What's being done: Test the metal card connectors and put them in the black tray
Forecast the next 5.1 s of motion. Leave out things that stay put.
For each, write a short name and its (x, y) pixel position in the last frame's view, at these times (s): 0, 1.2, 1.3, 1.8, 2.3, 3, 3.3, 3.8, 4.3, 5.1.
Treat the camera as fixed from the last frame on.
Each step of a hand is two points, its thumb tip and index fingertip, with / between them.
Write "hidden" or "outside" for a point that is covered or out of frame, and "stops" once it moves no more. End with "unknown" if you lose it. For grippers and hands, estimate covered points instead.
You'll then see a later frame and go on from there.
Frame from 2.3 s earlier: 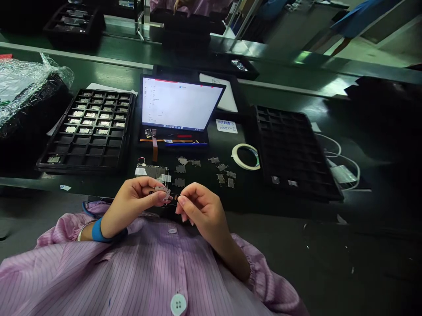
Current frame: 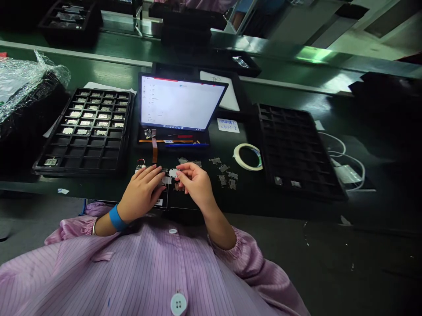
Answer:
metal card connector: (173, 174) (174, 172) (174, 172) (179, 170) (181, 173) (182, 174) (183, 172) (180, 173) (181, 172) (177, 172)
left hand: (164, 186)/(168, 174) (164, 185)/(170, 174) (163, 185)/(170, 174) (175, 178)/(178, 167) (176, 174)/(178, 173) (175, 175)/(179, 170) (178, 193)/(180, 163) (174, 180)/(178, 167) (174, 173)/(181, 167) (171, 194)/(178, 165)

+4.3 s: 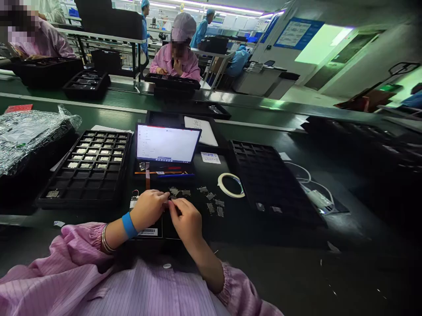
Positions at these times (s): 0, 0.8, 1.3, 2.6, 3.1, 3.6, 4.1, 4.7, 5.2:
metal card connector: (169, 199) (166, 200) (164, 200) (165, 196) (167, 193) (166, 198) (153, 200) stops
left hand: (165, 202)/(171, 196) (163, 224)/(168, 195) (156, 225)/(164, 203) (167, 201)/(167, 198) (167, 201)/(167, 200) (167, 202)/(167, 201) (155, 215)/(156, 198) (152, 218)/(154, 200) (152, 217)/(153, 199)
right hand: (171, 202)/(167, 205) (170, 202)/(166, 193) (169, 202)/(166, 194) (171, 197)/(169, 200) (170, 196)/(170, 204) (171, 196)/(172, 205) (171, 199)/(169, 195) (168, 203)/(159, 204) (167, 204)/(162, 197)

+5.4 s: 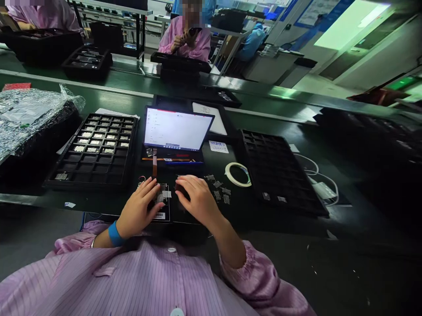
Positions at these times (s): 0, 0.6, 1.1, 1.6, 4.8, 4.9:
metal card connector: (165, 187) (174, 209) (170, 195) (182, 212) hidden hidden
small test card: (173, 198) (178, 208) (200, 197) (200, 188) hidden (201, 186)
left hand: (163, 203)/(163, 186) (175, 215)/(179, 204) (174, 199)/(174, 190) (184, 198)/(195, 213) (62, 176)/(62, 170) (60, 176)/(66, 169)
right hand: (177, 191)/(173, 185) (177, 209)/(180, 217) (202, 195)/(202, 202) (202, 188)/(202, 194) unknown

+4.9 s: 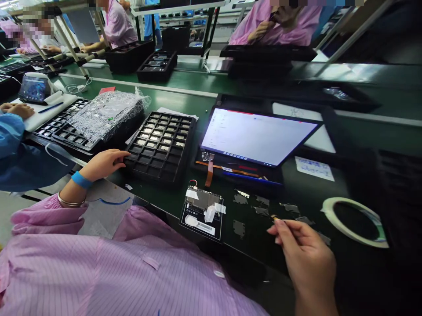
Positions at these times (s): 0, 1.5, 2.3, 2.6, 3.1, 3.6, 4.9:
metal card connector: (123, 160) (251, 246) (245, 248) (243, 212) (241, 205) (238, 203) (247, 206)
small test card: (274, 217) (242, 244) hidden hidden hidden hidden hidden
left hand: (125, 163)/(129, 158) (235, 239)/(237, 234) (240, 248)/(225, 248) (220, 211)/(219, 204) (214, 214)/(219, 204) (214, 214)/(219, 204) (231, 206)/(229, 207)
right hand: (274, 218)/(275, 224) (244, 246)/(248, 260) (228, 246)/(237, 245) (235, 211)/(240, 209) (235, 203)/(234, 201) (234, 202)/(233, 200) (239, 203)/(240, 201)

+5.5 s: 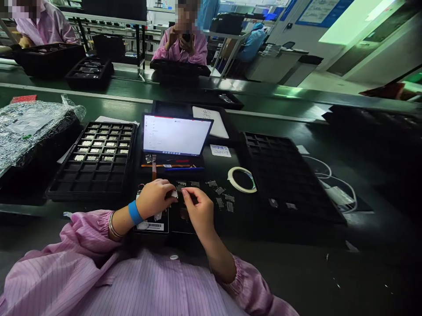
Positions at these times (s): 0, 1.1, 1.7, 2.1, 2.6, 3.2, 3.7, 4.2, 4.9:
metal card connector: (175, 193) (175, 194) (175, 194) (175, 194) (175, 194) (175, 194) (173, 193) (160, 195) (160, 195)
small test card: hidden hidden hidden hidden hidden hidden hidden (166, 196) (172, 205)
left hand: (175, 198)/(175, 193) (175, 198)/(175, 194) (175, 198)/(176, 193) (175, 197)/(176, 193) (175, 198)/(176, 193) (175, 198)/(176, 193) (171, 200)/(174, 188) (156, 213)/(159, 197) (155, 212)/(158, 198)
right hand: (184, 190)/(181, 192) (183, 193)/(177, 194) (183, 193)/(177, 193) (183, 193)/(177, 193) (183, 193)/(177, 194) (183, 193)/(177, 194) (176, 194)/(173, 186) (175, 202)/(165, 197) (177, 198)/(173, 195)

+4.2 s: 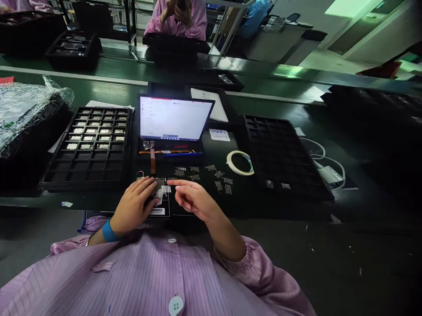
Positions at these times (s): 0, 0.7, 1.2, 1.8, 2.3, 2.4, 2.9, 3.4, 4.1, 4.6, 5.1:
metal card connector: (161, 182) (161, 182) (175, 199) (169, 191) (150, 157) (111, 148) (83, 142) hidden hidden hidden hidden
metal card connector: (85, 147) (85, 147) (85, 147) (85, 147) hidden hidden hidden (82, 140) (168, 194) (172, 213) (176, 216)
small test card: (167, 183) (174, 190) (179, 197) (198, 191) (209, 181) (205, 180) (205, 182) (207, 182) (187, 199) (181, 214) (181, 218)
left hand: (157, 199)/(160, 183) (157, 198)/(159, 185) (177, 196)/(178, 192) (174, 190)/(177, 185) (157, 170)/(155, 157) (116, 150)/(115, 142) (89, 152)/(90, 145) (91, 144)/(93, 135) (173, 203)/(171, 182) (176, 214)/(179, 210) (178, 216)/(170, 215)
right hand: (176, 188)/(167, 183) (178, 183)/(173, 181) (178, 197)/(179, 201) (201, 190)/(200, 198) (209, 180)/(208, 184) (208, 180)/(207, 183) (207, 181)/(207, 184) (208, 181)/(208, 184) (189, 198)/(191, 206) (182, 212)/(186, 218) (178, 219)/(183, 215)

